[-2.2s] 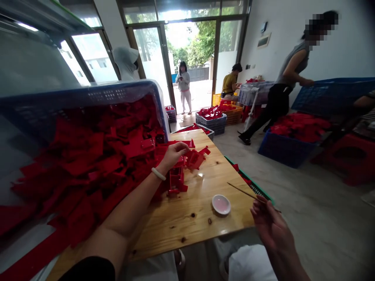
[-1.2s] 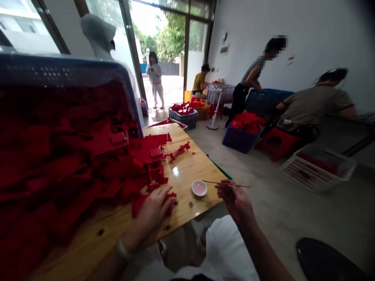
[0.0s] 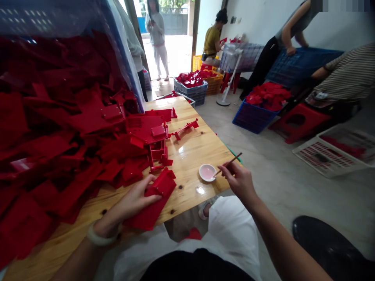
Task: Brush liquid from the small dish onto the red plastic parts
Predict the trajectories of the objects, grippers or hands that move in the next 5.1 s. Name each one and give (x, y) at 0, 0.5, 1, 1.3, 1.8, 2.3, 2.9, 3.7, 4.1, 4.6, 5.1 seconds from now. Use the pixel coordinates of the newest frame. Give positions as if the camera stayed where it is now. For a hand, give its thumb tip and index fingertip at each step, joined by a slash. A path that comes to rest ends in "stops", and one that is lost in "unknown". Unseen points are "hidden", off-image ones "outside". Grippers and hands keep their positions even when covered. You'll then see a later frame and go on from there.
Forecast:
thin wooden brush: (227, 164) (229, 165) (239, 170) (221, 189) (210, 190) (207, 192) (214, 191) (212, 194) (216, 195) (215, 195) (219, 197)
red plastic part: (152, 200) (164, 207) (166, 206) (174, 207) (179, 206) (180, 206) (176, 208) (176, 207) (177, 206) (178, 206) (181, 208)
left hand: (164, 194)/(160, 187) (167, 197)/(169, 187) (159, 189)/(177, 192) (162, 190)/(186, 197) (164, 190)/(185, 195) (166, 190)/(185, 196) (162, 189)/(190, 194) (164, 187)/(189, 188) (163, 189)/(189, 192) (164, 188)/(193, 199) (167, 190)/(196, 204)
right hand: (219, 165)/(222, 170) (219, 165)/(222, 169) (225, 169)/(227, 170) (204, 189)/(204, 189) (188, 192)/(186, 191) (186, 193)/(185, 194) (195, 190)/(194, 192) (194, 192)/(192, 194) (193, 193)/(191, 194) (196, 193)/(194, 194) (194, 196)/(193, 195)

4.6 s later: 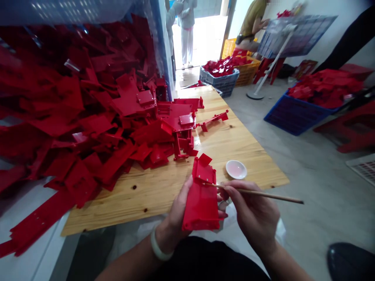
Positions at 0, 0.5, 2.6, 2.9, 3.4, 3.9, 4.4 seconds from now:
thin wooden brush: (254, 193) (259, 196) (270, 170) (266, 168) (294, 183) (262, 193) (265, 199)
red plastic part: (202, 196) (205, 198) (227, 140) stops
red plastic part: (214, 119) (214, 119) (190, 194) (193, 195) (199, 198) (207, 205) (206, 203)
left hand: (190, 176)/(221, 192) (192, 178)/(223, 198) (189, 180)/(203, 185) (192, 180)/(202, 178) (190, 176)/(211, 186) (199, 179)/(213, 190) (197, 178)/(216, 192)
right hand: (229, 187)/(228, 187) (226, 190)/(225, 188) (258, 168)/(255, 170) (254, 167)/(252, 170) (264, 176)/(261, 178) (228, 190)/(228, 188) (229, 193)/(225, 193)

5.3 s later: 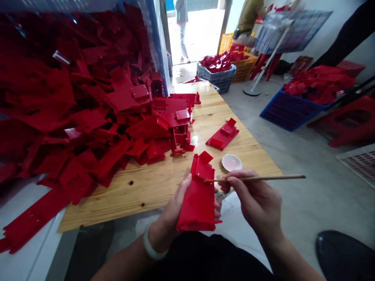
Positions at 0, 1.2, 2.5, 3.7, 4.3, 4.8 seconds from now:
thin wooden brush: (255, 179) (253, 183) (301, 183) (269, 166) (257, 159) (271, 174)
red plastic part: (198, 195) (200, 193) (209, 123) stops
red plastic part: hidden hidden (184, 119) (167, 168) (184, 190) (189, 196)
left hand: (188, 175)/(216, 192) (191, 172)/(217, 187) (189, 118)/(186, 113) (166, 151)/(173, 146) (175, 167)/(194, 171) (175, 169)/(200, 175)
right hand: (228, 178)/(226, 179) (226, 181)/(223, 180) (277, 175)/(267, 175) (253, 162)/(250, 165) (243, 157)/(244, 163) (246, 170)/(246, 169)

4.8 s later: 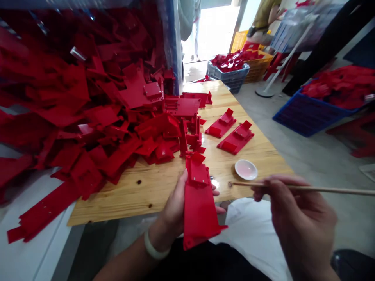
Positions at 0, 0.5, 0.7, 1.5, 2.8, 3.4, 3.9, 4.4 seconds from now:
thin wooden brush: (302, 188) (275, 196) (273, 198) (278, 201) (273, 193) (272, 194) (336, 191) (343, 189)
red plastic part: (200, 201) (208, 210) (207, 209) (207, 208) (206, 205) (206, 204) (216, 154) (219, 144)
left hand: (185, 171)/(212, 180) (189, 175)/(217, 192) (189, 174)/(216, 190) (190, 176)/(221, 192) (192, 175)/(226, 192) (191, 174)/(225, 191) (219, 131)/(223, 138) unknown
right hand: (270, 181)/(268, 179) (227, 188)/(227, 190) (225, 190)/(224, 191) (237, 195)/(231, 193) (232, 188)/(232, 190) (235, 188)/(233, 190) (289, 178)/(285, 177) (305, 175)/(295, 177)

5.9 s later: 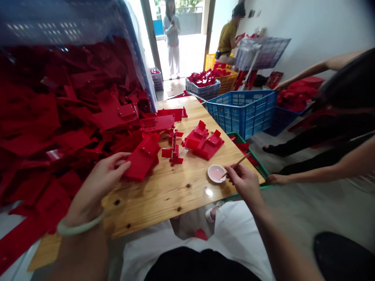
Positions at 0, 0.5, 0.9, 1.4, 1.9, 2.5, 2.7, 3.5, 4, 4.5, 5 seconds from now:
thin wooden brush: (234, 166) (239, 168) (250, 172) (220, 189) (214, 190) (215, 188) (216, 188) (232, 183) (285, 180) (284, 182) (314, 186)
red plastic part: (210, 146) (210, 146) (210, 146) (210, 146) (210, 146) (210, 146) (210, 146) (210, 146) (210, 146) (210, 146) (235, 141)
red plastic part: (195, 138) (195, 138) (195, 138) (195, 138) (195, 138) (195, 138) (195, 138) (195, 138) (205, 137) (215, 135) (224, 134)
red plastic part: (198, 138) (198, 138) (198, 138) (198, 138) (198, 138) (198, 138) (198, 138) (198, 138) (198, 138) (198, 138) (226, 136)
red plastic part: (142, 158) (147, 184) (161, 195) (169, 211) (171, 207) (171, 207) (171, 206) (177, 188) (203, 131) (199, 133) (228, 132)
left hand: (135, 161)/(136, 157) (148, 195)/(151, 178) (153, 187)/(176, 194) (159, 198)/(183, 210) (163, 194)/(184, 205) (162, 194)/(187, 211) (163, 194)/(188, 210) (169, 175)/(187, 186) (205, 129)/(203, 130) (204, 145)/(201, 123) (234, 134)/(232, 122)
right hand: (225, 165)/(226, 171) (226, 168)/(230, 172) (233, 169)/(234, 170) (192, 191)/(189, 190) (188, 191)/(183, 190) (192, 189)/(186, 189) (193, 189)/(188, 188) (210, 179)/(205, 181) (264, 173)/(256, 173) (267, 175)/(261, 175) (296, 178)/(284, 179)

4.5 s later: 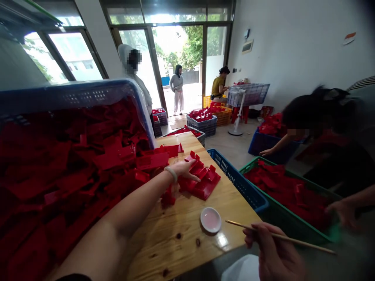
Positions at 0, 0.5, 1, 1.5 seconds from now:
thin wooden brush: (279, 237) (313, 245) (283, 236) (258, 229)
red plastic part: (207, 183) (231, 178) hidden hidden
red plastic part: (209, 172) (219, 170) hidden hidden
red plastic part: (195, 176) (222, 171) hidden hidden
red plastic part: (193, 170) (223, 167) hidden hidden
left hand: (198, 182)/(195, 159) (228, 170)/(226, 157) (207, 165)/(205, 162) (162, 183)/(159, 184)
right hand: (257, 226)/(255, 224) (288, 231)/(282, 231) unknown

